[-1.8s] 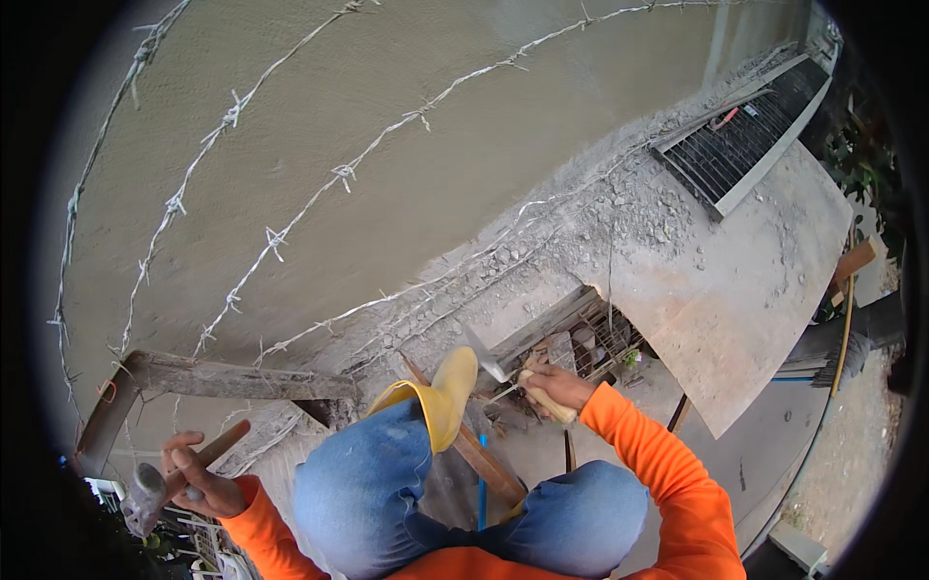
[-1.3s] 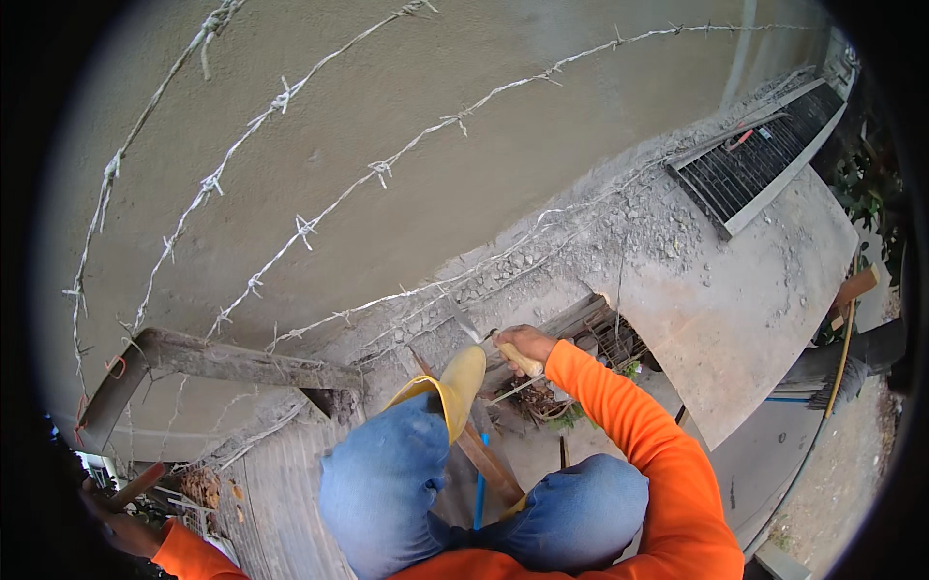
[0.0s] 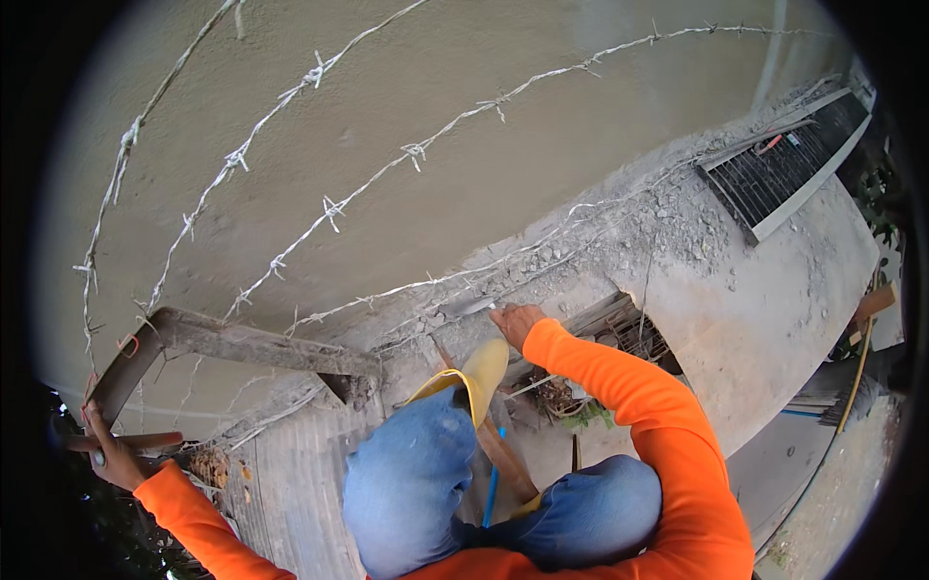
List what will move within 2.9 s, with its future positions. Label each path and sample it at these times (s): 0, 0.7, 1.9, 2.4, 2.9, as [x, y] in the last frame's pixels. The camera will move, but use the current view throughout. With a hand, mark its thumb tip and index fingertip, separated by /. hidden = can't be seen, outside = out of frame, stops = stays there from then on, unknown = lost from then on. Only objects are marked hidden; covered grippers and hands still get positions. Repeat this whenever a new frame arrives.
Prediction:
pointed trowel with wooden handle: [486, 307] [527, 362] [519, 381] [488, 369] [462, 366]
right hand: [510, 317]/[506, 310] [534, 359]/[539, 374] [517, 371]/[527, 383] [492, 365]/[500, 377] [463, 361]/[469, 375]

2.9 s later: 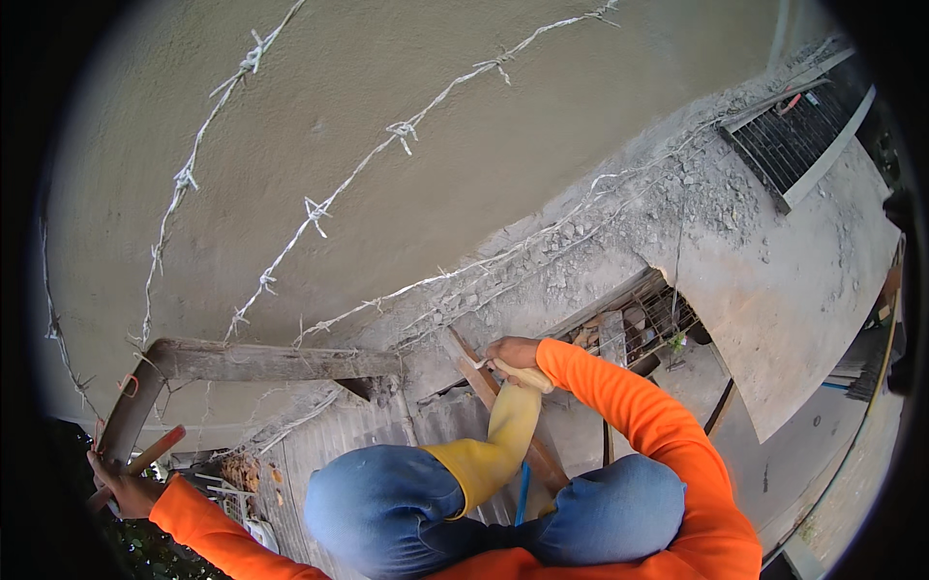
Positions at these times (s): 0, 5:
pointed trowel with wooden handle: [486, 362] [595, 238]
right hand: [486, 354]/[494, 368] [581, 240]/[583, 244]

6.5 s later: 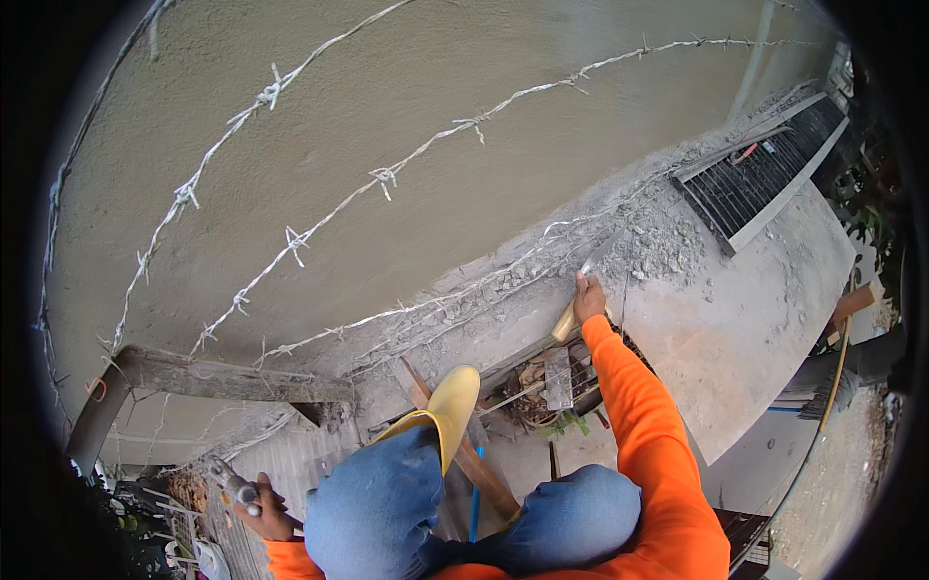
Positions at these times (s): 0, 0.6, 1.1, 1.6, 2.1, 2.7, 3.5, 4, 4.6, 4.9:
hammer with wooden handle: [250, 496] [359, 414] [447, 375] [457, 362] [452, 356] [445, 354] [439, 354] stops
pointed trowel with wooden handle: [581, 290] [497, 366] [541, 373] [546, 376] [479, 343] [524, 342] [529, 328] [530, 324] [546, 322] [536, 340]
steel chisel: [253, 509] [344, 425] [376, 405] [407, 385] [436, 367] [430, 364] [424, 365] stops
left hand: [257, 481]/[267, 501] [370, 421]/[361, 421] [448, 384]/[443, 374] [456, 368]/[451, 360] [453, 371]/[447, 361] [449, 369]/[443, 361] [444, 371]/[439, 363] stops
right hand: [577, 276]/[580, 284] [497, 364]/[506, 383] [544, 400]/[555, 384] [560, 397]/[568, 377] [494, 369]/[502, 356] [528, 363]/[537, 351] [525, 352]/[536, 344] [530, 357]/[538, 344] [548, 353]/[553, 341] [541, 356]/[546, 348]

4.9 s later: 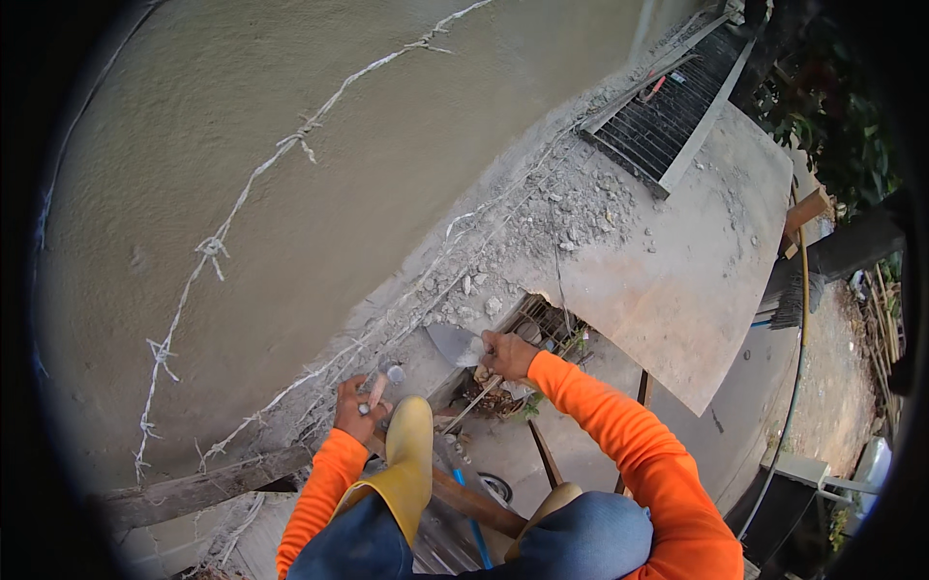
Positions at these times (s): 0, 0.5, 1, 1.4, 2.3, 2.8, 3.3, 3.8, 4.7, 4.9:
hammer with wooden handle: [376, 391] [380, 386] [393, 414] [438, 404] [543, 324] [561, 321] [595, 297] [513, 307] [539, 324] [545, 327]
pointed trowel with wooden handle: [473, 352] [522, 340] [583, 278] [628, 258] stops
steel chisel: [364, 409] [369, 401] [380, 434] [419, 417] [458, 309] [454, 286] [448, 275] [439, 278] [455, 311] [439, 297]
left hand: [385, 409]/[380, 401] [387, 406]/[378, 393] [398, 430]/[394, 419] [439, 419]/[428, 409] [488, 329]/[500, 310] [465, 290]/[472, 277] [460, 276]/[462, 264] [455, 275]/[459, 258] [480, 323]/[489, 306] [456, 304]/[463, 287]
right hand: [486, 362]/[489, 351] [532, 334]/[541, 334] [600, 292]/[608, 289] [626, 277]/[634, 269] [514, 381]/[521, 379] [543, 359]/[548, 350] [555, 332]/[538, 354] [526, 322]/[525, 351] [539, 351]/[536, 377] [541, 358]/[534, 383]

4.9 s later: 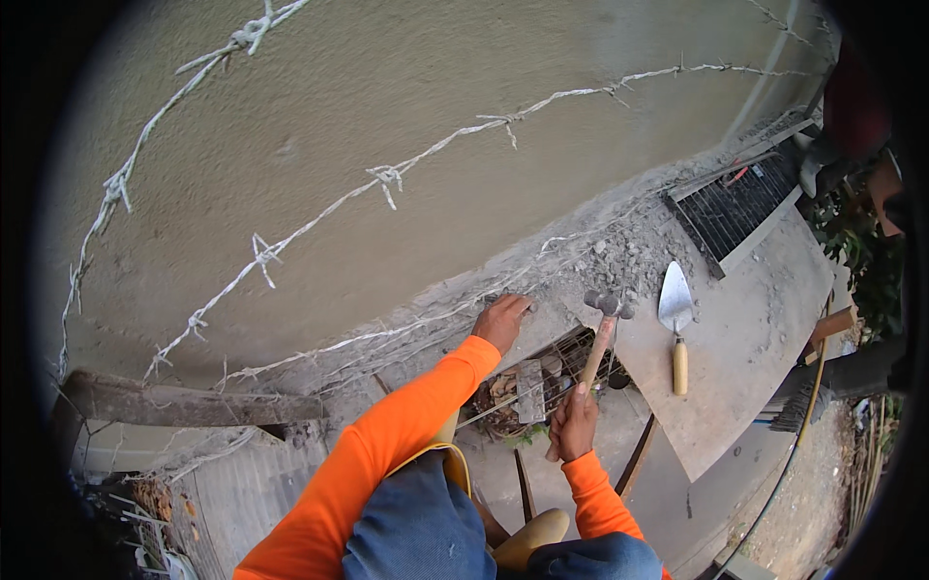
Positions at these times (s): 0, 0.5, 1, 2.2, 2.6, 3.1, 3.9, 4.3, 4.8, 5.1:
hammer with wooden handle: [595, 358] [559, 367] [539, 361] [503, 382] [493, 372] [465, 394] [563, 338] [646, 289] [573, 347] [530, 378]
steel chisel: [507, 303] [480, 309] [480, 320] [436, 402] [406, 416] [450, 407] [415, 411] [417, 407] stops
left hand: [519, 314]/[531, 301] [493, 316]/[499, 305] [502, 330]/[509, 318] [452, 407]/[446, 404] [425, 413]/[422, 412] [481, 412]/[477, 413] [436, 414]/[435, 409] [432, 413]/[432, 408] [438, 410]/[436, 407] [446, 410]/[441, 407]
right hand: [584, 384]/[568, 405] [539, 391]/[527, 412] [531, 387]/[528, 411] [503, 391]/[494, 411] [497, 376]/[489, 396] [461, 441]/[461, 439] [553, 365]/[548, 375] [634, 313]/[630, 325] [562, 375]/[556, 383] [521, 413]/[517, 422]

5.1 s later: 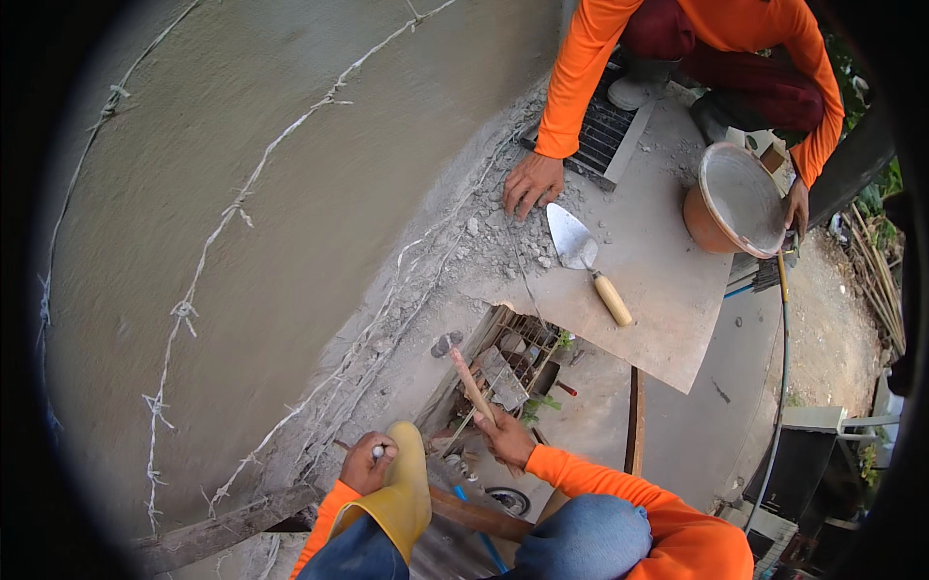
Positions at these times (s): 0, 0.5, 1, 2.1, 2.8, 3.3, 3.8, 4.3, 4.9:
hammer with wooden handle: [466, 380] [412, 430] [525, 352] [392, 424] [396, 453] stops
pointed trowel with wooden handle: [585, 261] [585, 261] [585, 261] [585, 261] [602, 255] [512, 322] [495, 321] [522, 275] [494, 336]
steel chisel: [376, 452] [399, 453] [377, 455] [385, 438] [383, 452] [387, 456] stops
left hand: [397, 448]/[394, 446] [423, 459]/[421, 442] [404, 450]/[396, 453] [410, 431]/[403, 437] [410, 441]/[401, 452] [415, 446]/[401, 459] [413, 447]/[404, 458] stops
right hand: [474, 417]/[477, 425] [433, 466]/[438, 457] [518, 362]/[528, 338] [406, 485]/[404, 462] [581, 308]/[603, 296] [525, 365]/[538, 350] [489, 348]/[501, 334] [503, 299]/[515, 296] [506, 362]/[513, 351]

